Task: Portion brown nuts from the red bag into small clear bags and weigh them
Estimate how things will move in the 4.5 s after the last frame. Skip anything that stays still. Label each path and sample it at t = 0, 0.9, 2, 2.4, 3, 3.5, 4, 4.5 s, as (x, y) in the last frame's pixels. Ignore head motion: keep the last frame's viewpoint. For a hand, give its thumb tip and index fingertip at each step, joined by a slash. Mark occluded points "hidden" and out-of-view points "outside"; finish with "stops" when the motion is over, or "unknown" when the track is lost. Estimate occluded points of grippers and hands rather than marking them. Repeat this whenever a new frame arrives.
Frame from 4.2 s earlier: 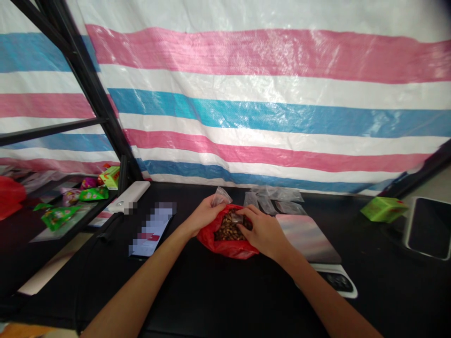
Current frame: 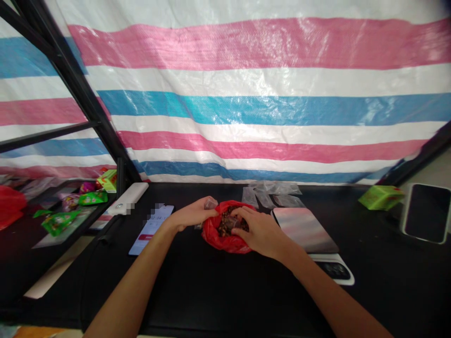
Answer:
small clear zip bag: (209, 205) (212, 201) (224, 208) (228, 211) (228, 212) (223, 205) (211, 201) (212, 211)
small clear scoop cup: (237, 222) (239, 214) (231, 207) (233, 208) (234, 210) (234, 205) (241, 213) (241, 215)
left hand: (220, 213)/(219, 210) (223, 205)/(223, 203) (228, 212)/(230, 201) (235, 214)/(233, 204) (234, 216)/(232, 208) (231, 210)/(228, 201) (221, 205)/(213, 205) (219, 222)/(220, 213)
right hand: (235, 230)/(231, 217) (243, 218)/(234, 208) (238, 213)/(230, 199) (239, 213)/(228, 206) (235, 216)/(226, 204) (242, 212)/(234, 200) (247, 216)/(240, 211) (247, 220)/(237, 213)

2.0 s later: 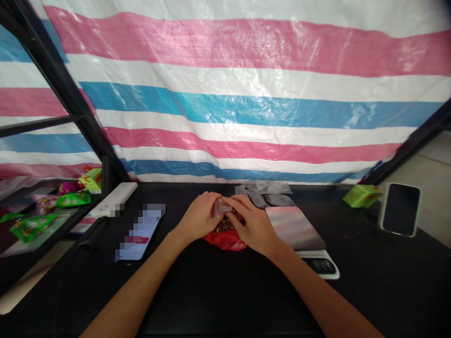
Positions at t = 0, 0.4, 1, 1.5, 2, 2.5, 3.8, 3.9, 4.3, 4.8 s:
small clear zip bag: (218, 207) (222, 210) (222, 212) (217, 205) (205, 201) (205, 211) (204, 205) stops
small clear scoop cup: (225, 207) (227, 207) (228, 209) (227, 205) (235, 213) stops
left hand: (222, 212)/(224, 201) (228, 213)/(227, 203) (227, 216)/(225, 208) (224, 209)/(222, 201) (215, 205)/(207, 205) (213, 222)/(213, 213) (213, 212)/(214, 206) (214, 210)/(214, 205) (213, 210)/(216, 206) (209, 208)/(210, 204)
right hand: (232, 213)/(224, 198) (233, 213)/(222, 205) (228, 216)/(220, 204) (236, 211)/(228, 200) (241, 216)/(233, 210) (240, 219)/(231, 212) (237, 223)/(238, 215) (236, 222)/(239, 215) (241, 220)/(239, 213) (242, 220)/(235, 211)

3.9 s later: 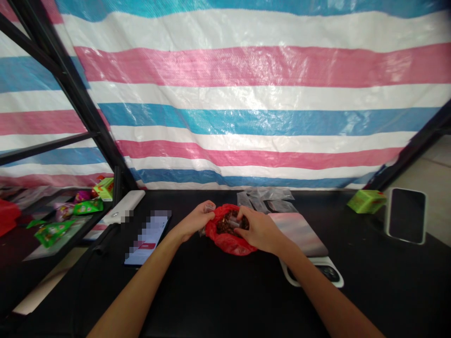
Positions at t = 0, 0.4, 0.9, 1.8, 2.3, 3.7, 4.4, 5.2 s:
small clear zip bag: (207, 211) (208, 212) (206, 212) (206, 212) (214, 212) (225, 220) (222, 218) (220, 216)
small clear scoop cup: (235, 223) (238, 221) (238, 221) (237, 223) (238, 217) (230, 219) (230, 214) (240, 225)
left hand: (217, 217)/(217, 211) (216, 217)/(218, 212) (212, 215)/(213, 211) (220, 209)/(217, 214) (227, 214)/(220, 213) (233, 223)/(229, 216) (235, 220)/(229, 217) (231, 212)/(226, 203)
right hand: (238, 228)/(241, 222) (243, 226)/(241, 219) (244, 227)/(237, 218) (244, 228)/(234, 220) (243, 221)/(236, 216) (236, 222)/(223, 213) (239, 217)/(230, 211) (231, 232)/(228, 208)

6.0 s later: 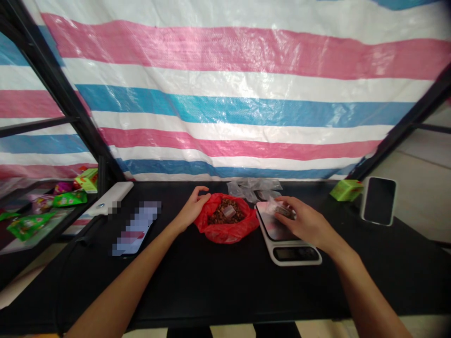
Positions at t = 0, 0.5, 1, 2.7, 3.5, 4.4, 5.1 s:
small clear zip bag: (280, 210) (283, 216) (283, 216) (195, 193) (203, 209) (211, 206) (200, 196)
small clear scoop cup: (228, 211) (228, 211) (228, 211) (227, 209) (225, 212) (216, 205) (228, 208)
red plastic bag of nuts: (226, 219) (226, 219) (226, 219) (226, 219) (220, 222) (220, 226) (220, 226)
left hand: (211, 193)/(209, 190) (199, 186)/(201, 188) (186, 188)/(188, 185) (205, 189)/(200, 190) (212, 196)/(210, 195) (219, 210)/(218, 204) (211, 197)/(204, 200)
right hand: (276, 213)/(274, 199) (306, 194)/(294, 195) (301, 197)/(294, 187) (229, 214)/(222, 206) (229, 215)/(222, 208) (223, 209)/(213, 200) (230, 211)/(226, 205)

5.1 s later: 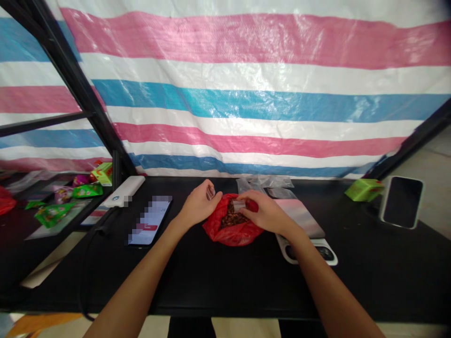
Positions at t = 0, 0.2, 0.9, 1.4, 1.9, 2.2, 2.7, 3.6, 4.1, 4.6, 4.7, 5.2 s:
small clear zip bag: (210, 192) (216, 205) (208, 193) (204, 215) (205, 193) (208, 192) (221, 201) (217, 197) (229, 206) (285, 202) (294, 214) (297, 221)
small clear scoop cup: (239, 205) (238, 213) (246, 195) (237, 207) (239, 210) (239, 201) (238, 194) (240, 199) (239, 204) (238, 208) stops
red plastic bag of nuts: (232, 222) (232, 224) (238, 206) (233, 210) (233, 213) stops
left hand: (222, 194)/(215, 196) (228, 209)/(219, 206) (211, 193)/(210, 192) (216, 193)/(214, 199) (221, 195)/(211, 187) (220, 198)/(216, 180) (230, 205)/(228, 195) (226, 200)/(221, 183) (235, 216)/(234, 192) (224, 198)/(227, 185) (220, 194)/(224, 184) (214, 188)/(219, 185)
right hand: (241, 208)/(237, 202) (241, 216)/(236, 209) (252, 201)/(245, 192) (241, 212)/(242, 205) (242, 214)/(237, 206) (245, 205)/(240, 200) (243, 199)/(241, 189) (243, 203)/(241, 192) (237, 206)/(238, 209) (286, 187)/(292, 189) (287, 197)/(293, 199) (308, 186)/(301, 183)

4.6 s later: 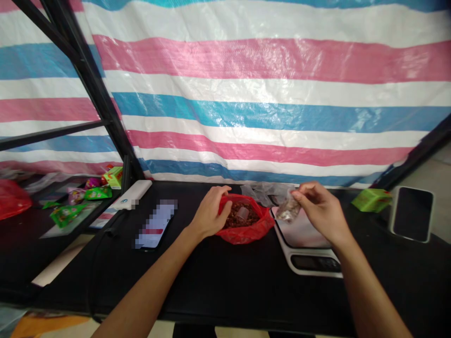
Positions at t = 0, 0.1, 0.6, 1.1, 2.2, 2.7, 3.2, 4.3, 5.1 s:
small clear zip bag: (289, 208) (298, 221) (302, 228) (302, 228) (253, 205) (251, 206) (250, 206) (297, 222) (297, 222)
left hand: (229, 202)/(232, 190) (225, 198)/(229, 188) (219, 192)/(224, 189) (215, 190)/(220, 194) (213, 190)/(218, 199) (213, 189)/(218, 199) (212, 189)/(218, 197) (207, 186)/(214, 192) (207, 186)/(213, 193)
right hand: (290, 193)/(297, 196) (291, 203)/(298, 205) (312, 193)/(306, 190) (323, 195)/(315, 195) (256, 210)/(250, 199) (251, 209)/(242, 198) (251, 210)/(242, 196) (332, 217)/(328, 200) (347, 222)/(342, 215)

